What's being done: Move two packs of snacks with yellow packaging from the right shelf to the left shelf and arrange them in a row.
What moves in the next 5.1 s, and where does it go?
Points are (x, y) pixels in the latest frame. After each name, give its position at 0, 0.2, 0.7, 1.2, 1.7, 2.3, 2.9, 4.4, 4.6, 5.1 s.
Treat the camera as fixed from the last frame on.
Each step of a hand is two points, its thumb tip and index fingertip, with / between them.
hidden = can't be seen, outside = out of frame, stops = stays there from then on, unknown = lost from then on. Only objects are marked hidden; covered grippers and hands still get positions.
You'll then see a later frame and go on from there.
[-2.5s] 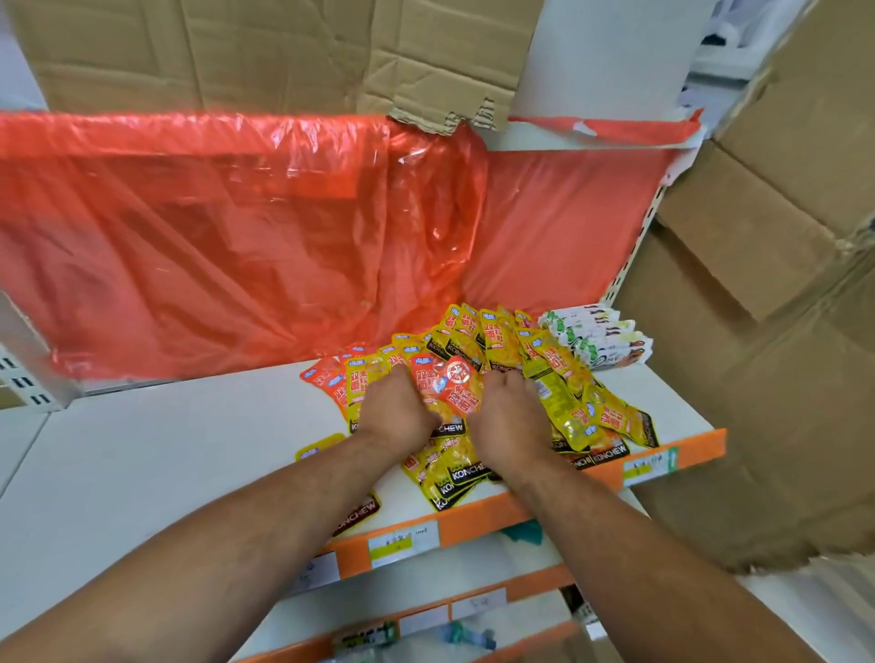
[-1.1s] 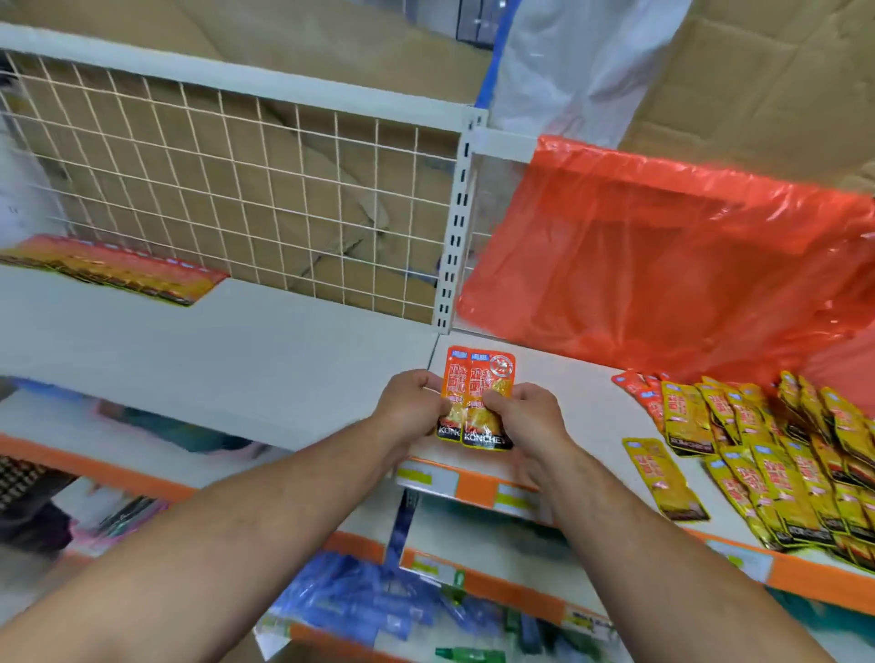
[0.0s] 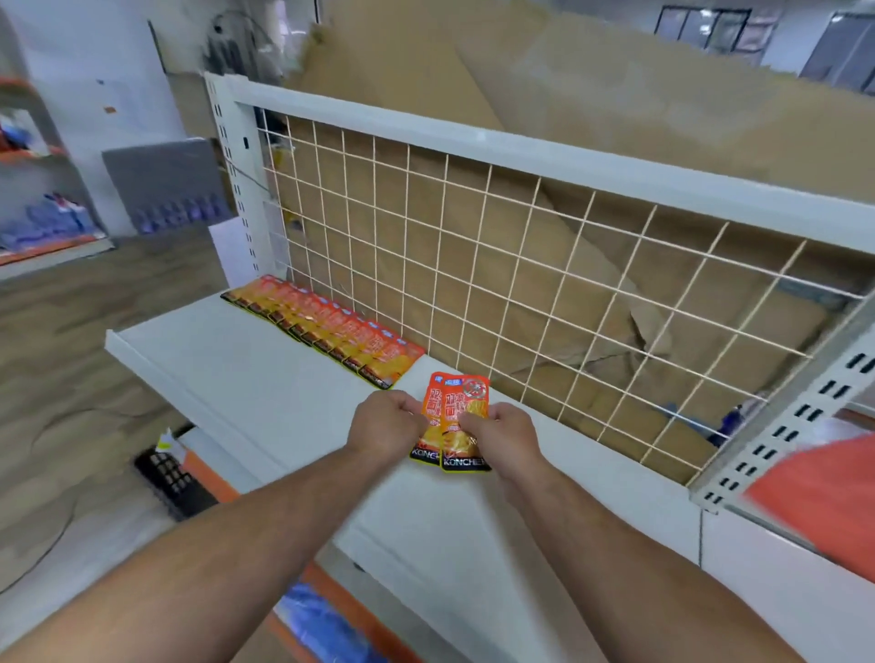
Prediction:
red snack pack: (431, 417) (419, 397) (414, 378) (414, 379) (404, 373) stops
red snack pack: (465, 422) (449, 401) (435, 382) (437, 393) (424, 379) (424, 381) (422, 373) stops
left hand: (421, 418)/(427, 417) (407, 389)/(410, 394) (390, 357)/(386, 364) (386, 355)/(381, 351) (388, 333)/(386, 329) (390, 341)/(388, 332) (443, 388)/(459, 372) outside outside outside
right hand: (457, 416)/(470, 423) (443, 394)/(450, 399) (428, 374)/(429, 377) (430, 386)/(441, 391) (429, 371)/(434, 376) (425, 372)/(439, 382) (455, 405)/(486, 404) outside outside outside

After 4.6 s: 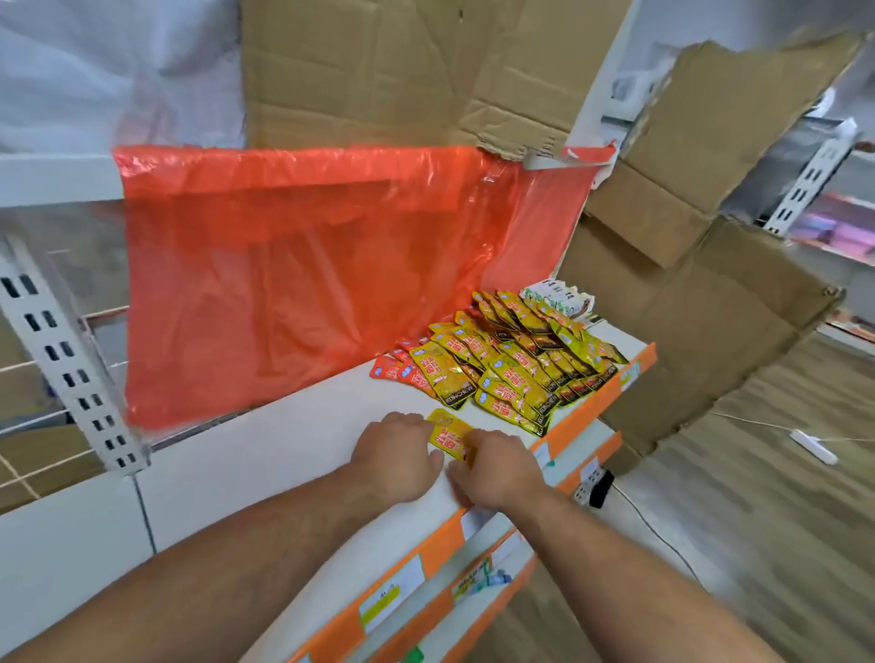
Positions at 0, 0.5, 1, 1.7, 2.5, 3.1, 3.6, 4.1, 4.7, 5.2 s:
yellow snack pack: (450, 435) (423, 418) (419, 420) (409, 410) (387, 407) (266, 514) outside outside outside outside
yellow snack pack: (442, 373) (442, 373) (431, 374) (420, 374) (408, 376) (302, 483) outside outside outside outside
left hand: (441, 448)/(429, 425) (425, 419)/(394, 396) (424, 431)/(380, 401) (408, 427)/(386, 419) (384, 416)/(376, 419) (277, 520)/(267, 517) outside outside outside outside
right hand: (453, 462)/(469, 459) (443, 414)/(439, 387) (441, 421)/(434, 375) (447, 412)/(455, 379) (435, 386)/(433, 381) (309, 499)/(320, 490) outside outside outside outside

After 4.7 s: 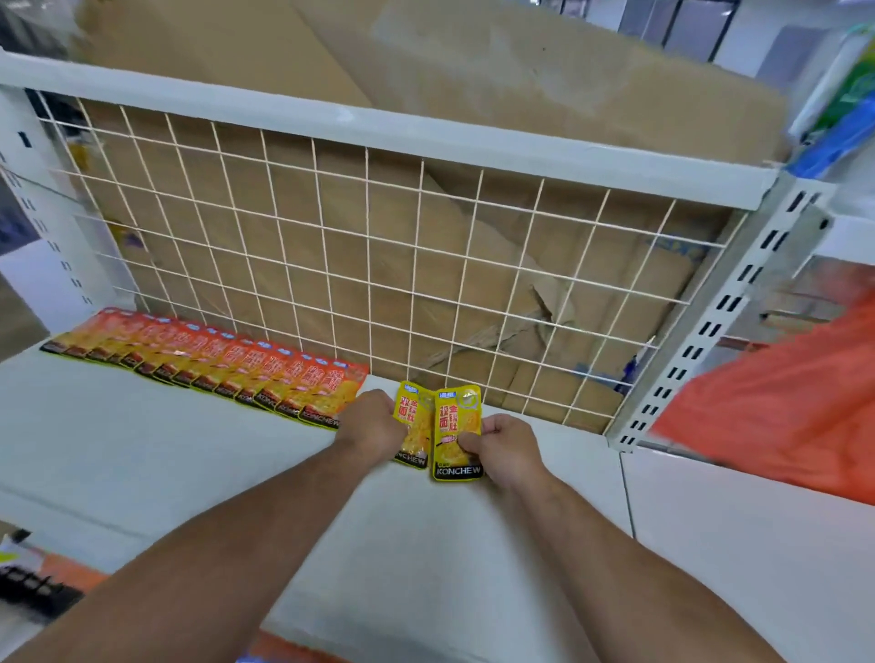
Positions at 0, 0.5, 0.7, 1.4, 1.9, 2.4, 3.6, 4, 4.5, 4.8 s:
yellow snack pack: (413, 425) (413, 418) (406, 415) (398, 415) (399, 413) (407, 415) stops
yellow snack pack: (457, 432) (456, 421) (446, 420) (431, 419) (432, 422) (437, 422) stops
left hand: (400, 426)/(395, 418) (391, 412)/(387, 399) (387, 410)/(384, 400) (390, 405)/(383, 398) (394, 407)/(392, 398) (407, 415)/(400, 415) (506, 460)/(521, 417) (685, 606)/(692, 535) outside outside
right hand: (456, 440)/(471, 438) (450, 429)/(461, 426) (445, 428)/(457, 425) (437, 422)/(443, 431) (437, 425)/(451, 430) (442, 424)/(458, 431) (511, 478)/(558, 443) (702, 635)/(769, 592) outside outside

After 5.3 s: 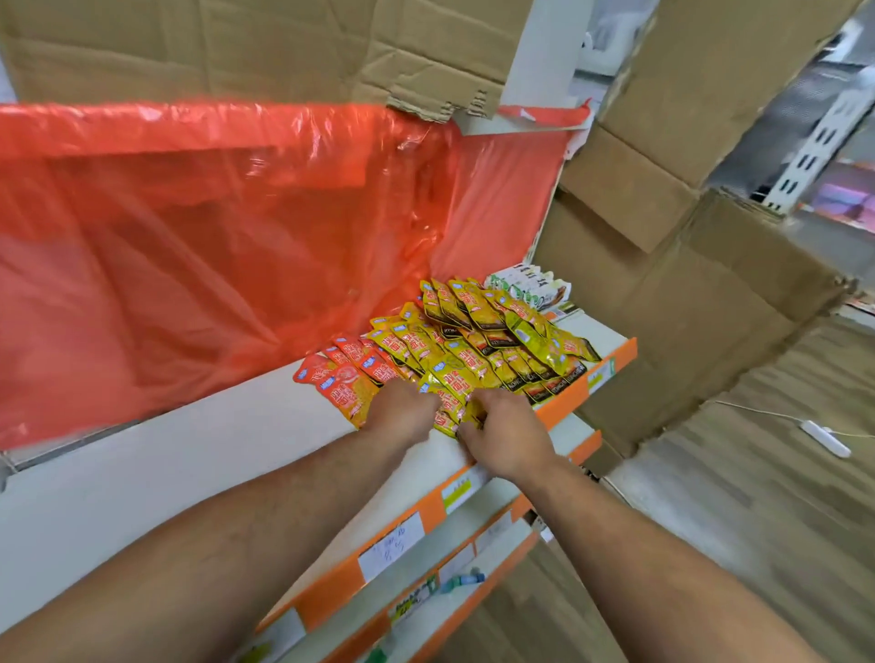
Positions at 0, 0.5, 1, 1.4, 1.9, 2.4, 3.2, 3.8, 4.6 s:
yellow snack pack: (443, 401) (437, 395) (385, 424) (250, 520) outside outside outside outside outside
yellow snack pack: (461, 385) (453, 388) (400, 398) (278, 475) outside outside outside outside outside
left hand: (438, 404)/(430, 410) (447, 410)/(450, 410) (392, 425)/(396, 417) (259, 549)/(245, 512) outside outside outside outside outside
right hand: (464, 427)/(477, 421) (463, 401)/(463, 389) (400, 418)/(408, 383) (272, 512)/(287, 470) outside outside outside outside outside

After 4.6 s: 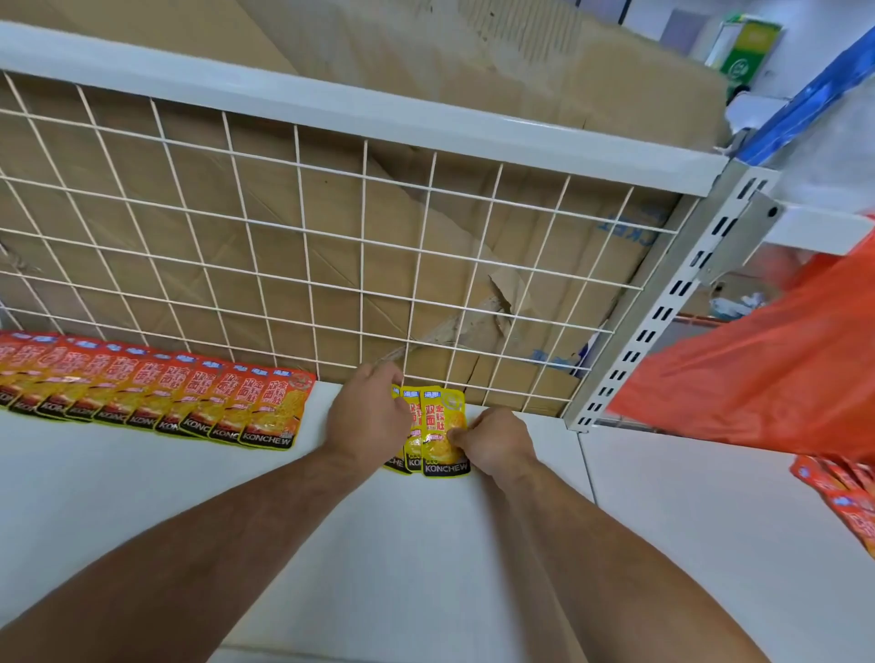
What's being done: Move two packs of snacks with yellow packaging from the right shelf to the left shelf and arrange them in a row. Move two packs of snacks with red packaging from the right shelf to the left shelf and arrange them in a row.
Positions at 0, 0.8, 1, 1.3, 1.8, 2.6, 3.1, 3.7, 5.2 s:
red snack pack: outside outside outside outside outside outside outside (867, 545) (808, 525)
red snack pack: outside outside outside outside outside outside outside outside (873, 573)
left hand: (394, 397)/(401, 379) (400, 463)/(396, 453) (402, 466)/(394, 448) (435, 471)/(410, 443) (540, 541)/(510, 467) (836, 642)/(783, 557) outside outside/(869, 549) (783, 542)/(798, 530)
right hand: (450, 429)/(466, 440) (456, 431)/(469, 435) (456, 430)/(467, 433) (471, 438)/(478, 433) (561, 553)/(575, 505) outside outside outside outside

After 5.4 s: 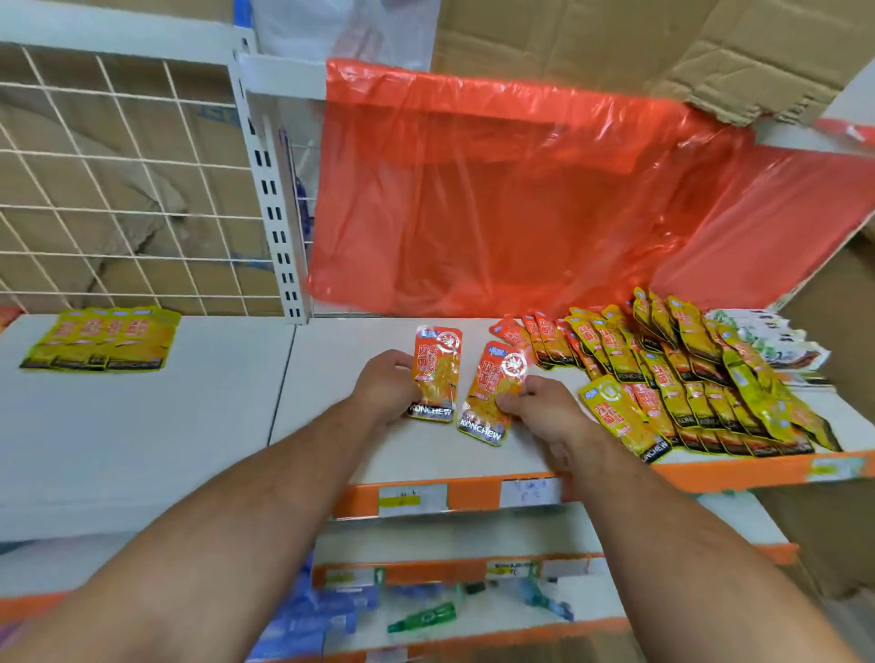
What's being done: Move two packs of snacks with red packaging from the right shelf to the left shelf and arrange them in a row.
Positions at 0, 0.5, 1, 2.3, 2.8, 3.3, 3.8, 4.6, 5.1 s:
red snack pack: (435, 373) (265, 421) outside outside outside outside outside outside outside
red snack pack: (494, 392) (341, 423) (30, 488) outside outside outside outside outside outside
left hand: (417, 395)/(422, 373) (248, 469)/(253, 441) outside outside outside outside outside outside outside
right hand: (496, 402)/(507, 409) (350, 434)/(357, 434) (71, 488)/(77, 486) outside outside outside outside outside outside

